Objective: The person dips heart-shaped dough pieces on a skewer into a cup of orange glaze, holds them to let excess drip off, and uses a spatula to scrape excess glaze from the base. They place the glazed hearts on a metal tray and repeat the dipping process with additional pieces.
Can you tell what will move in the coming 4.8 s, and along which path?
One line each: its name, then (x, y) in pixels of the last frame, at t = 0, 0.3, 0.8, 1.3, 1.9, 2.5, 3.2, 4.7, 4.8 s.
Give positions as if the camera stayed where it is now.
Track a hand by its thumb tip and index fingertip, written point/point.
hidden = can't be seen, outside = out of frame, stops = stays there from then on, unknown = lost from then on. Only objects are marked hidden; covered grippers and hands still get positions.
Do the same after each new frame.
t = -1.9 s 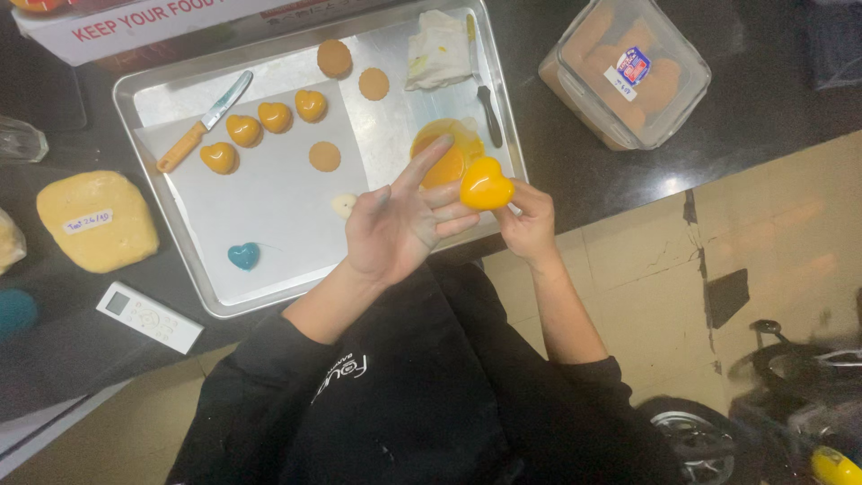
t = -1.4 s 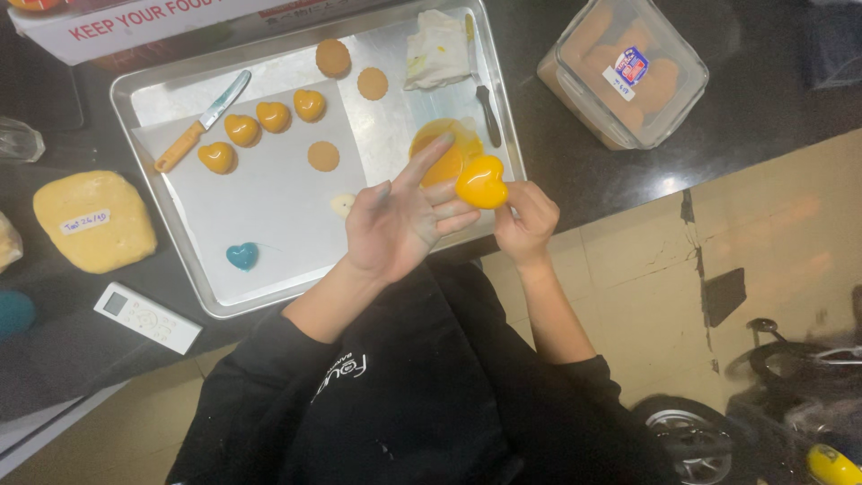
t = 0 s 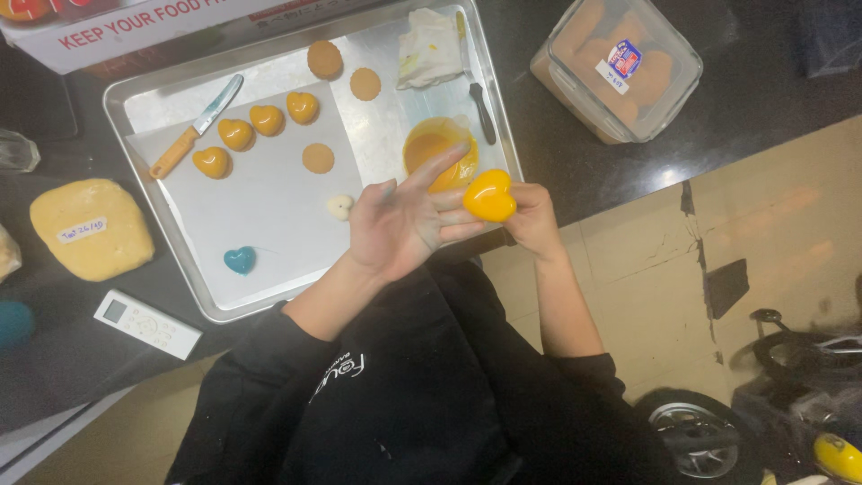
yellow glazed heart: (489, 197) (495, 209) (497, 214) (452, 171) (401, 145) (415, 128) (425, 153) (452, 172) (453, 173)
black-handled offset spatula: (477, 92) (477, 92) (477, 92) (477, 92) (478, 83) (507, 138) (544, 213) (569, 155) (568, 155)
left hand: (387, 180)/(464, 150) (394, 186)/(472, 160) (396, 193)/(475, 166) (342, 182)/(416, 127) (305, 159)/(363, 105) (333, 121)/(384, 91) (350, 145)/(398, 115) (391, 140)/(440, 118) (393, 141)/(442, 119)
right hand: (487, 207)/(485, 201) (494, 214)/(488, 211) (505, 220)/(489, 212) (515, 188)/(506, 188) (482, 123)/(491, 116) (518, 172)/(515, 177) (558, 231)/(550, 230) (640, 131)/(623, 139) (637, 132)/(622, 138)

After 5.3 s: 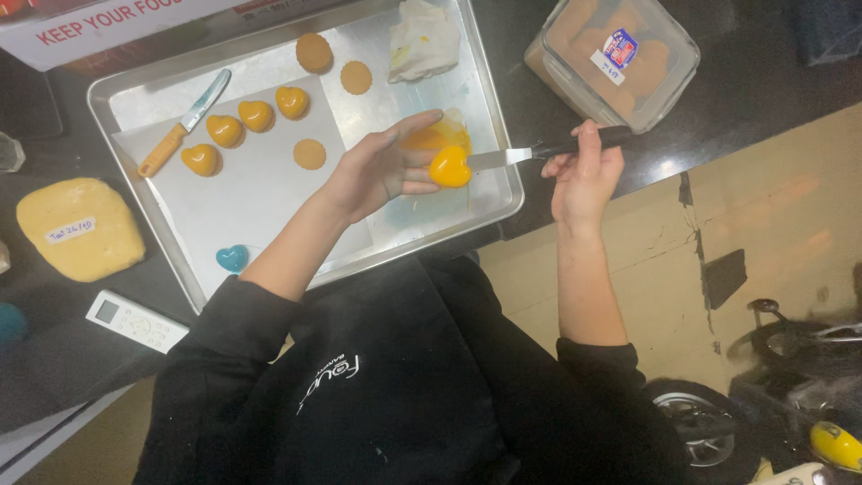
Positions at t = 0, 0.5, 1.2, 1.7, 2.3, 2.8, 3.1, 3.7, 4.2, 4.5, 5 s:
yellow glazed heart: (450, 167) (460, 147) (476, 142) (476, 143) (504, 142) (476, 136) (472, 142) (501, 140) (508, 127) (514, 125) (494, 134)
black-handled offset spatula: (536, 152) (549, 142) (556, 150) (549, 154) (578, 157) (563, 137) (547, 145) (575, 152) (592, 137) (597, 132) (555, 140)
left hand: (389, 132)/(438, 114) (388, 124)/(427, 108) (395, 185)/(400, 112) (333, 166)/(326, 94) (322, 162)/(311, 104) (322, 162)/(312, 104) (323, 163)/(314, 107) (309, 162)/(297, 111) (302, 162)/(281, 113) (307, 178)/(284, 146) (313, 177)/(287, 159)
right hand: (594, 127)/(584, 132) (615, 123)/(597, 133) (610, 142)/(599, 143) (598, 147)/(586, 150) (633, 153)/(617, 156) (629, 128)/(615, 130) (601, 133)/(591, 138) (633, 148)/(619, 152) (674, 126)/(654, 133) (704, 113)/(675, 121) (654, 121)/(630, 122)

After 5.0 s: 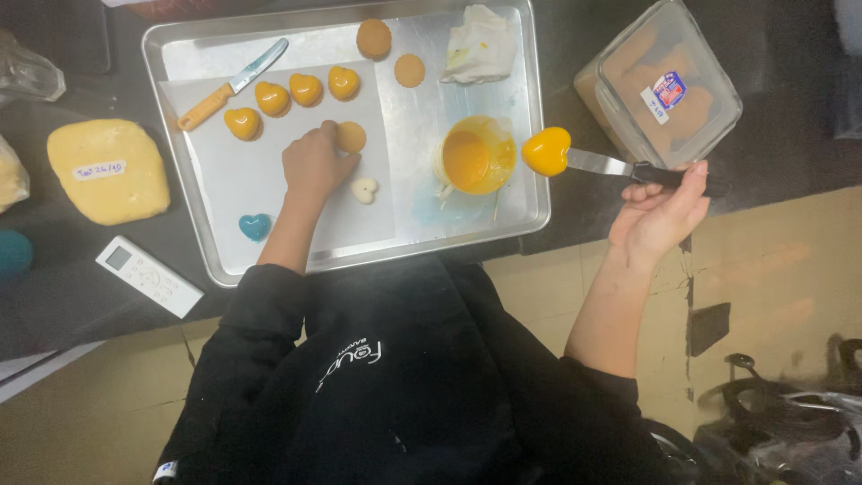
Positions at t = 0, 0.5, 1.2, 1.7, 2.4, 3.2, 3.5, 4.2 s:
yellow glazed heart: (545, 151) (538, 150) (536, 155) (534, 156) (477, 165) (470, 165) (473, 166) (474, 172)
black-handled offset spatula: (636, 171) (623, 171) (621, 176) (615, 176) (565, 177) (582, 152) (588, 146) (597, 141)
round brown cookie: (350, 136) (359, 138) (389, 131) (415, 126) (450, 161) (453, 164) (454, 167) hidden
left hand: (354, 160)/(332, 138) (356, 162)/(339, 131) (349, 148)/(351, 132) (407, 151)/(408, 113) (444, 192)/(448, 140) (459, 193)/(462, 144) (463, 196)/(463, 148) (465, 200)/(467, 152)
right hand: (709, 168)/(682, 165) (691, 169)/(670, 167) (687, 176)/(666, 177) (684, 180)/(663, 182) (626, 169)/(609, 173) (660, 125)/(644, 132) (668, 108)/(652, 125) (681, 97)/(668, 115)

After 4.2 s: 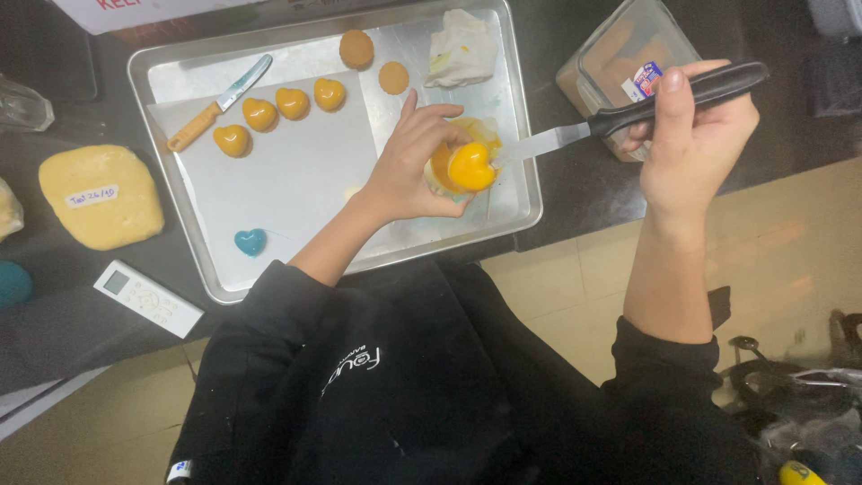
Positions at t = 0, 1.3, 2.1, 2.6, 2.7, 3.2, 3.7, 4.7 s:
yellow glazed heart: (473, 167) (459, 154) (317, 154) (330, 140) (329, 142) (320, 143) stops
black-handled offset spatula: (595, 125) (622, 141) (603, 176) (623, 181) (623, 183) (620, 134) (530, 94) (507, 77)
crumpled white paper towel: (462, 51) (462, 51) (462, 51) (462, 51) (462, 51) (462, 51) (462, 51) (473, 26)
left hand: (467, 195)/(465, 146) (452, 180)/(448, 131) (323, 176)/(291, 143) (333, 159)/(305, 131) (332, 159)/(304, 133) (319, 173)/(276, 143) (455, 66)/(450, 21) (458, 29)/(466, 12)
right hand: (676, 73)/(663, 94) (715, 95)/(695, 113) (691, 150)/(661, 160) (701, 166)/(669, 176) (701, 169)/(670, 176) (678, 155)/(658, 150) (557, 114)/(550, 104) (505, 112)/(519, 102)

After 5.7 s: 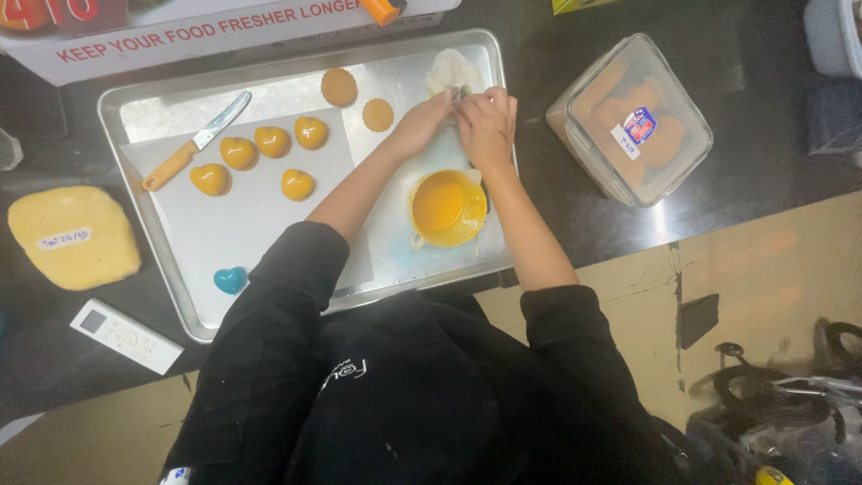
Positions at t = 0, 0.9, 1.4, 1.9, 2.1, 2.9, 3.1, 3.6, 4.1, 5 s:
heart-shaped dough piece: (341, 251) (341, 251) (341, 251) (341, 251) (340, 254) (414, 248) (421, 251) (420, 260) (498, 230) (637, 251)
black-handled offset spatula: hidden hidden (469, 178) (468, 208) stops
yellow plastic glaze cup: (448, 209) (448, 209) (448, 209) (448, 209) (448, 209) (448, 209) (448, 209) (448, 209) (448, 209) (420, 191)
wooden skewer: hidden hidden hidden hidden hidden (483, 402) (467, 401) (454, 390) (571, 325) (757, 421)
crumpled white paper towel: (453, 78) (450, 85) (436, 131) stops
left hand: (461, 86)/(468, 79) (439, 121)/(442, 110) (378, 163)/(383, 142) (332, 286)/(346, 260) (335, 292)/(341, 263) (387, 303)/(406, 270) (394, 310)/(409, 273) (397, 312)/(410, 274) (414, 305)/(399, 275) (373, 294)/(359, 304)
right hand: (452, 110)/(453, 103) (454, 123)/(452, 112) (476, 154)/(475, 133) (471, 261)/(479, 256) (480, 270)/(487, 268) (508, 428)/(512, 410) (481, 419)/(489, 408) (464, 401)/(467, 392) (612, 351)/(598, 335) outside/(809, 452)

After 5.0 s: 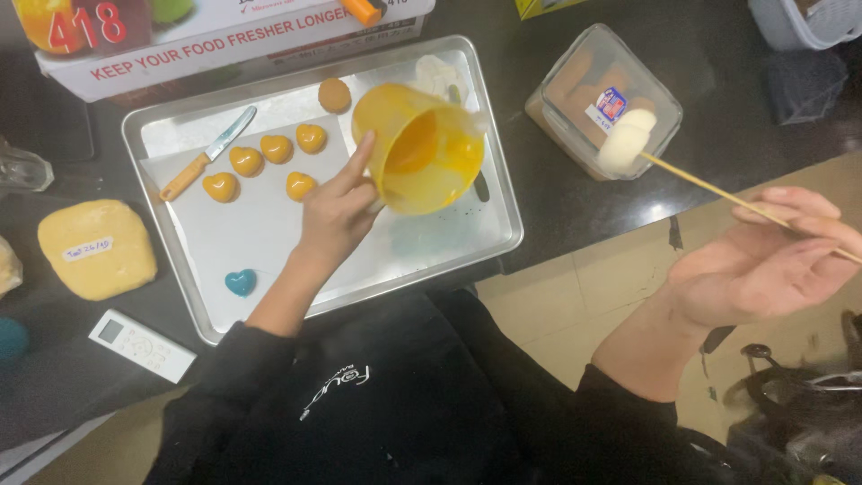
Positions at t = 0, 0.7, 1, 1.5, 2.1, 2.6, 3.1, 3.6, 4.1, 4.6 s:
heart-shaped dough piece: (625, 141) (554, 184) (511, 207) hidden hidden (449, 163) (516, 158) (585, 186) (581, 178) (572, 174)
yellow plastic glaze cup: (420, 150) (461, 178) (445, 182) (467, 162) (467, 161) (455, 150) (453, 163) (449, 190) (445, 191) (449, 182)
wooden skewer: (752, 207) (741, 230) (660, 233) (540, 194) (531, 193) (538, 231) (585, 194) (518, 207) (515, 193) (516, 182)
left hand: (382, 204)/(370, 208) (389, 200)/(377, 209) (391, 219)/(381, 229) (411, 215)/(395, 232) (415, 217)/(394, 238) (395, 206)/(376, 223) (424, 222)/(403, 218) (422, 231)/(413, 222) (412, 234)/(408, 198) (403, 148)/(407, 136)
right hand: (819, 245)/(805, 222) (813, 255)/(792, 229) (698, 228)/(683, 219) (528, 188)/(534, 184) (513, 191)/(521, 183) (553, 243)/(552, 225) (632, 212)/(621, 205) (607, 199)/(601, 169) (595, 189)/(592, 159) (588, 178)/(584, 151)

